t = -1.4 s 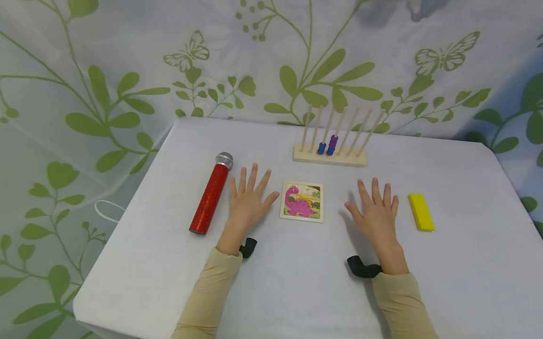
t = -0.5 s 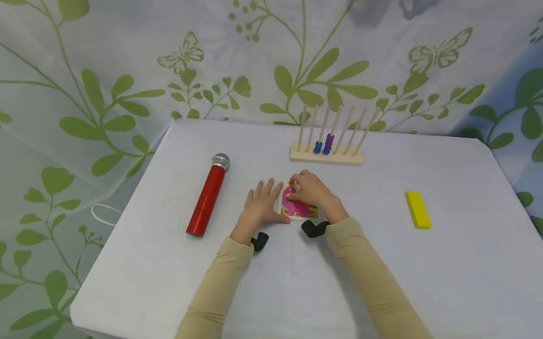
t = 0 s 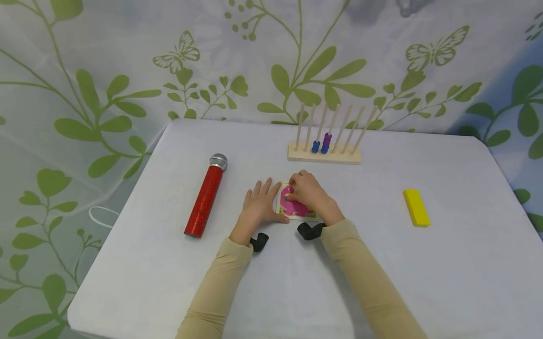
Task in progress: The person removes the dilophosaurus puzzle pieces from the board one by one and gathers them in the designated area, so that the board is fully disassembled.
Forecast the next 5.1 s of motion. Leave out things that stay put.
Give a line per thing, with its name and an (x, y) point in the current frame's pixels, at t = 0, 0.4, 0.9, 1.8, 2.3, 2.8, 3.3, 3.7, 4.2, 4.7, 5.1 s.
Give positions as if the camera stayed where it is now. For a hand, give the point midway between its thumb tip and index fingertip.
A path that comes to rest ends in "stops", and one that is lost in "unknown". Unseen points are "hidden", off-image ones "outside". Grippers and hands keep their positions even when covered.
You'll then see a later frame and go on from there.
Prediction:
puzzle piece with pink dinosaur head: (288, 190) (289, 189) (331, 185) stops
cream puzzle piece with pink tab: (298, 191) (298, 191) (298, 191) (298, 191) (298, 190) (297, 189) (315, 181) (348, 184) stops
right hand: (292, 191) (294, 188) (337, 182) (304, 193) (305, 191) (306, 187) (325, 178) (361, 182) (329, 184) (316, 193) (316, 192)

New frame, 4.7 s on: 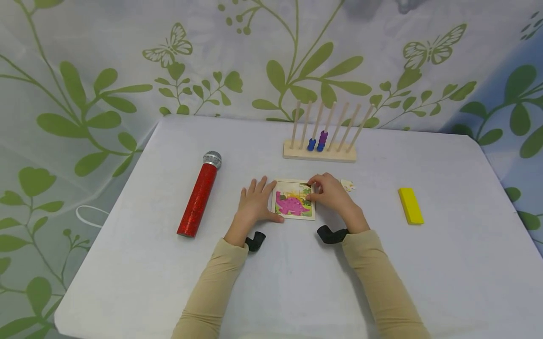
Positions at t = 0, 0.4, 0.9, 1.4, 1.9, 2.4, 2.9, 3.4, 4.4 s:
corner puzzle piece with dark foliage: (306, 189) (306, 189) (306, 188) (358, 185) (361, 186) stops
puzzle piece with pink dinosaur neck: (283, 199) (283, 199) (283, 199) (283, 199) (283, 199) (283, 199) (282, 196) (294, 193) hidden
right hand: (311, 192) (311, 191) (312, 190) (363, 184) (358, 181) (289, 199) (289, 198) (304, 193) (302, 198)

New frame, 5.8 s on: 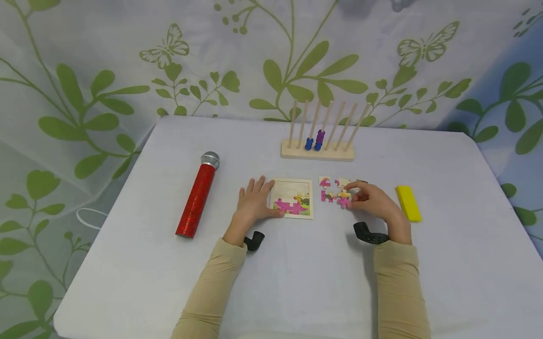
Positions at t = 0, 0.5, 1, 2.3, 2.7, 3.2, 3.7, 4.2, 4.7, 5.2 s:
yellow and green edge puzzle piece: (303, 199) (303, 199) (303, 197) (363, 198) stops
corner puzzle piece with dinosaur foreleg: (279, 206) (279, 206) (279, 206) (279, 206) (279, 206) (280, 205) (280, 205) (294, 205) (329, 211) hidden
right hand: (351, 198) (332, 192) (310, 200) (373, 198) (327, 191) (286, 204) (285, 205) (302, 203) (334, 210) (300, 207)

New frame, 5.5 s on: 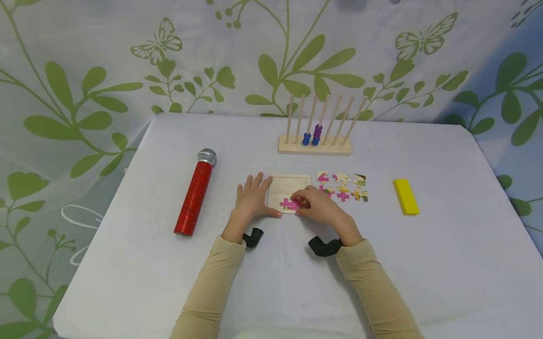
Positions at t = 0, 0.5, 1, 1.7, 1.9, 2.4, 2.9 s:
puzzle piece with pink dinosaur belly: (288, 204) (289, 203) (332, 204) hidden hidden hidden hidden
corner puzzle piece with dinosaur tail: (302, 204) (302, 204) (302, 204) (302, 204) (302, 204) (302, 202) (338, 201)
right hand: (298, 208) (298, 205) (340, 205) (318, 200) (306, 204) (306, 205) (333, 203)

